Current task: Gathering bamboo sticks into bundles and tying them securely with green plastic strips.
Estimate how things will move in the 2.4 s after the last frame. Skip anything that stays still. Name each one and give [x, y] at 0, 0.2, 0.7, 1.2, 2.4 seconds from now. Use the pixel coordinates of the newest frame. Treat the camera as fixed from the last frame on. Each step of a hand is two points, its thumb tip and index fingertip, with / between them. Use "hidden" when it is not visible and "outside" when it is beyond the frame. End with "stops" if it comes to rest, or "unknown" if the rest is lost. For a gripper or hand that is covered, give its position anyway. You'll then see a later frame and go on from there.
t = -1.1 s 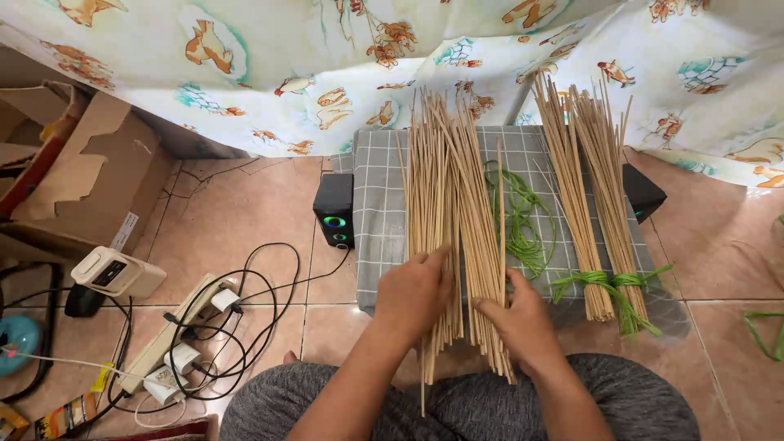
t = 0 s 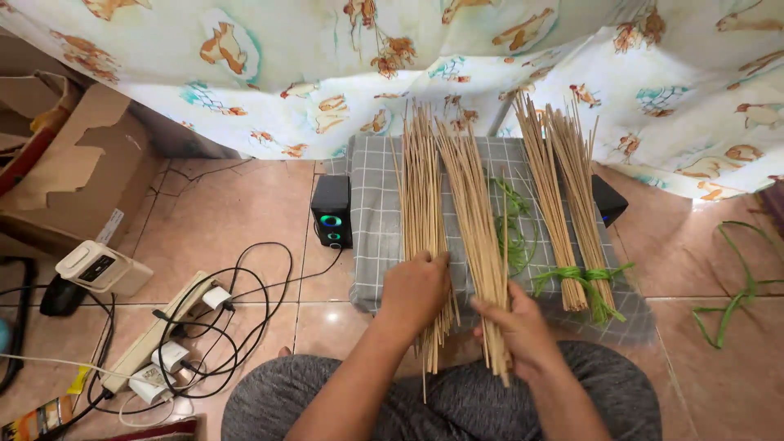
bundle of loose bamboo sticks: [478, 239] [481, 253] [506, 283] [446, 265] [431, 127]
left hand: [442, 272]/[439, 260] [442, 272]/[438, 260] [449, 266]/[444, 251] [476, 292]/[484, 277] [415, 203]/[407, 222]
right hand: [478, 304]/[483, 286] [484, 315]/[483, 302] [532, 378]/[497, 328] [458, 376]/[450, 347] [542, 233]/[553, 206]

